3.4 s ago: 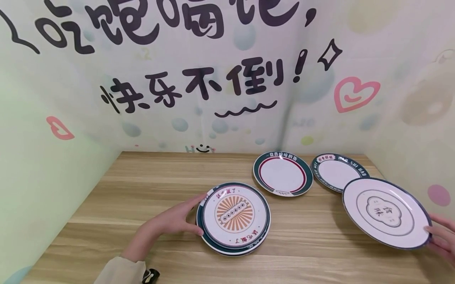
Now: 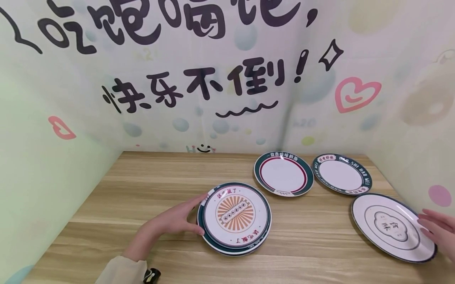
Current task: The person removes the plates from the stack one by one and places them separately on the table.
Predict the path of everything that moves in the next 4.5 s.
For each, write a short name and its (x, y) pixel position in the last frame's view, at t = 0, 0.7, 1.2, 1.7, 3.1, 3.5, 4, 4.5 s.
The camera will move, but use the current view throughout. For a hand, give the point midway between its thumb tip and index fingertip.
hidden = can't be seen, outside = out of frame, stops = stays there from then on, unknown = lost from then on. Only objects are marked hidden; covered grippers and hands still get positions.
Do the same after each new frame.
orange sunburst plate: (236, 215) (236, 215) (236, 215) (236, 215) (235, 214) (236, 214) (240, 215) (249, 217)
right hand: (422, 215) (377, 198) (331, 189) (299, 192) (263, 205) (262, 204) (266, 202) (274, 201)

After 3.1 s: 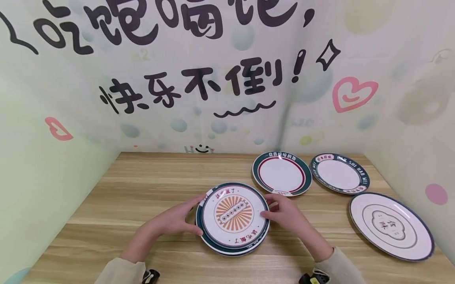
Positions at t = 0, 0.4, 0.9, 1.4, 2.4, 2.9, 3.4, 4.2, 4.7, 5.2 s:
orange sunburst plate: (234, 215) (234, 214) (238, 215) (248, 217) (277, 211) (296, 213) (309, 217) (318, 226) stops
right hand: (261, 205) (261, 204) (264, 202) (272, 201) (303, 197) (324, 201) (336, 207) (346, 216) (349, 219) (346, 215)

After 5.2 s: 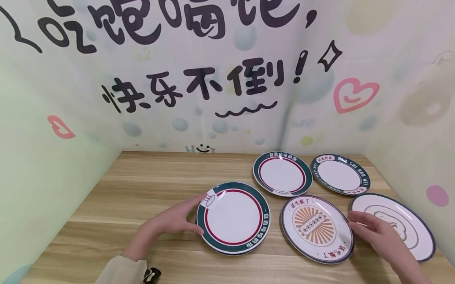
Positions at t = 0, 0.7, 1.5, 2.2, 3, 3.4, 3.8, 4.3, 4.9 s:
green-rimmed plate with red ring: (233, 218) (233, 218) (233, 217) (229, 217) (222, 208) (217, 191) (211, 178) (207, 172) (206, 167)
right hand: (346, 216) (313, 203) (266, 207) (257, 214) stops

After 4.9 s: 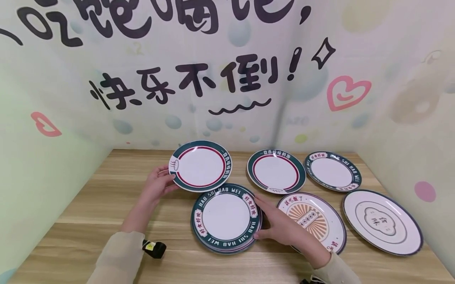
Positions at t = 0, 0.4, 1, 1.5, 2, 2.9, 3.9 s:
left hand: (172, 170) (173, 171) (175, 172) (177, 172) (178, 176) (175, 178) (185, 191)

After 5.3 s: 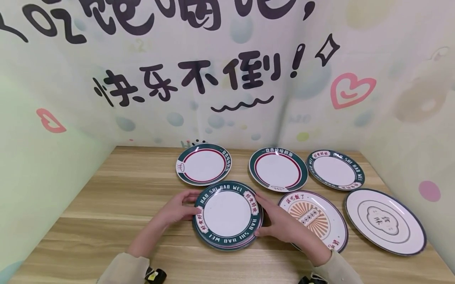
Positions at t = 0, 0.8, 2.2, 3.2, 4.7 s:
green-rimmed HAO SHI HAO WEI plate: (227, 214) (226, 213) (227, 213) (217, 210) (174, 180)
left hand: (202, 201) (200, 201) (198, 204) (190, 197) (150, 186)

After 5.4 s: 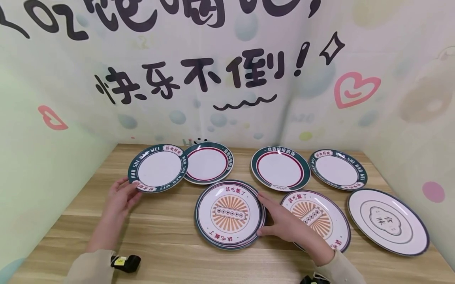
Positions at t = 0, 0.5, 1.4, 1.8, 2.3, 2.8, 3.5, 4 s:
green-rimmed HAO SHI HAO WEI plate: (158, 168) (149, 168) (146, 171) (150, 171) (152, 168) stops
left hand: (137, 179) (130, 181) (126, 184) (130, 184) (126, 182) (131, 181) (144, 183) (159, 185)

